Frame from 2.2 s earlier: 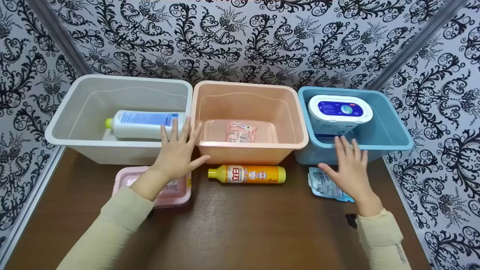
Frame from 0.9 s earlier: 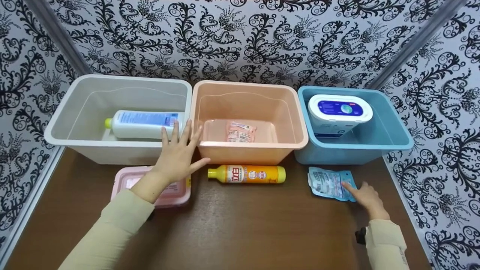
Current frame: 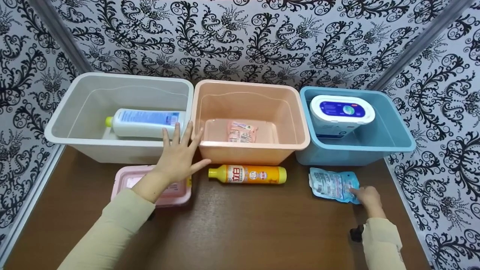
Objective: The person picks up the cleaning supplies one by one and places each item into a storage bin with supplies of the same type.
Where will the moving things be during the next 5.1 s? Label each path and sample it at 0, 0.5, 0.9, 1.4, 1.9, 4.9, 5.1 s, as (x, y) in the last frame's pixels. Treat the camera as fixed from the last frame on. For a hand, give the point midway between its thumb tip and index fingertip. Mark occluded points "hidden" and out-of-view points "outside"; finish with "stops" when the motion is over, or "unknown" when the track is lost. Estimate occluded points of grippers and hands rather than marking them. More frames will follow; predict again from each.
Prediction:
blue detergent refill pouch: (335, 185) (340, 181) (340, 178) (339, 180) (348, 185) (326, 130) (318, 124)
right hand: (357, 195) (362, 182) (361, 185) (357, 188) (367, 192) (346, 128) (338, 121)

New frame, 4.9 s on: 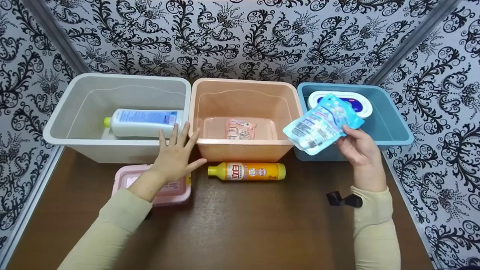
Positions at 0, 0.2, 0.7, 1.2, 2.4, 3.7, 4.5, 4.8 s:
blue detergent refill pouch: (323, 124) (315, 119) (296, 111) (283, 109) (267, 115) (256, 123) (258, 127) (258, 127)
right hand: (343, 123) (335, 116) (316, 110) (302, 109) (286, 112) (279, 113) (285, 108) (287, 109)

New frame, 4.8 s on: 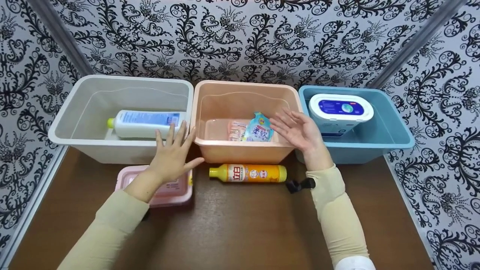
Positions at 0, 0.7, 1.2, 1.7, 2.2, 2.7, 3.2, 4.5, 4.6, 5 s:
left hand: (201, 144) (155, 130) (103, 127) (88, 130) (89, 132) unknown
right hand: (288, 111) (295, 127) (286, 153) (270, 171) (261, 176) (260, 178) stops

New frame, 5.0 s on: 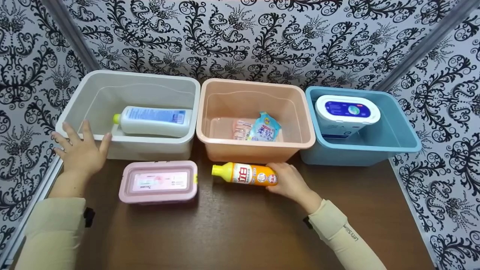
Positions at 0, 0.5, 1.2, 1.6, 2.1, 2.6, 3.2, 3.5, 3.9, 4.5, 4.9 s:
yellow and orange dish soap bottle: (253, 175) (253, 174) (245, 162) (235, 147) (214, 121) (188, 105) (168, 96) (153, 95) (147, 96) (141, 103) (149, 105)
right hand: (267, 180) (267, 178) (258, 166) (249, 151) (231, 127) (210, 112) (193, 104) (179, 103) (171, 104) (165, 109) (171, 112)

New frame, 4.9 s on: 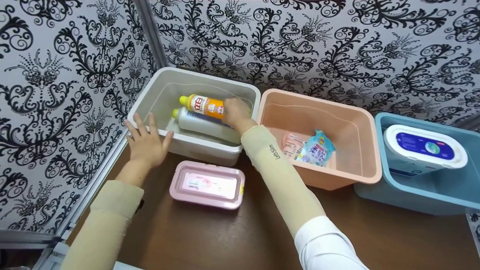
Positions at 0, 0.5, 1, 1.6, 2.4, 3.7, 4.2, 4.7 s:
right hand: (227, 116) (229, 118) (223, 112) (226, 96) (265, 95) (339, 127) (371, 154) (385, 176)

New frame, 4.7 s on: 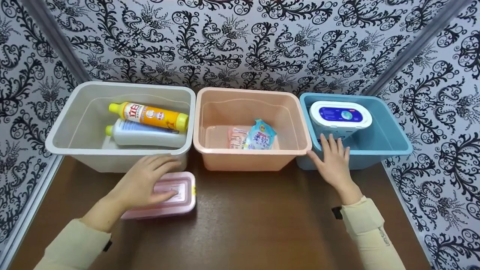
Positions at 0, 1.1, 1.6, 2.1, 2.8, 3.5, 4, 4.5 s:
pink lidded laundry pod box: (158, 194) (159, 193) (159, 193) (160, 194) (172, 192) (199, 190) (227, 178) (252, 157)
left hand: (180, 180) (157, 198) (155, 196) (155, 196) (167, 194) (191, 191) (220, 177) (244, 155)

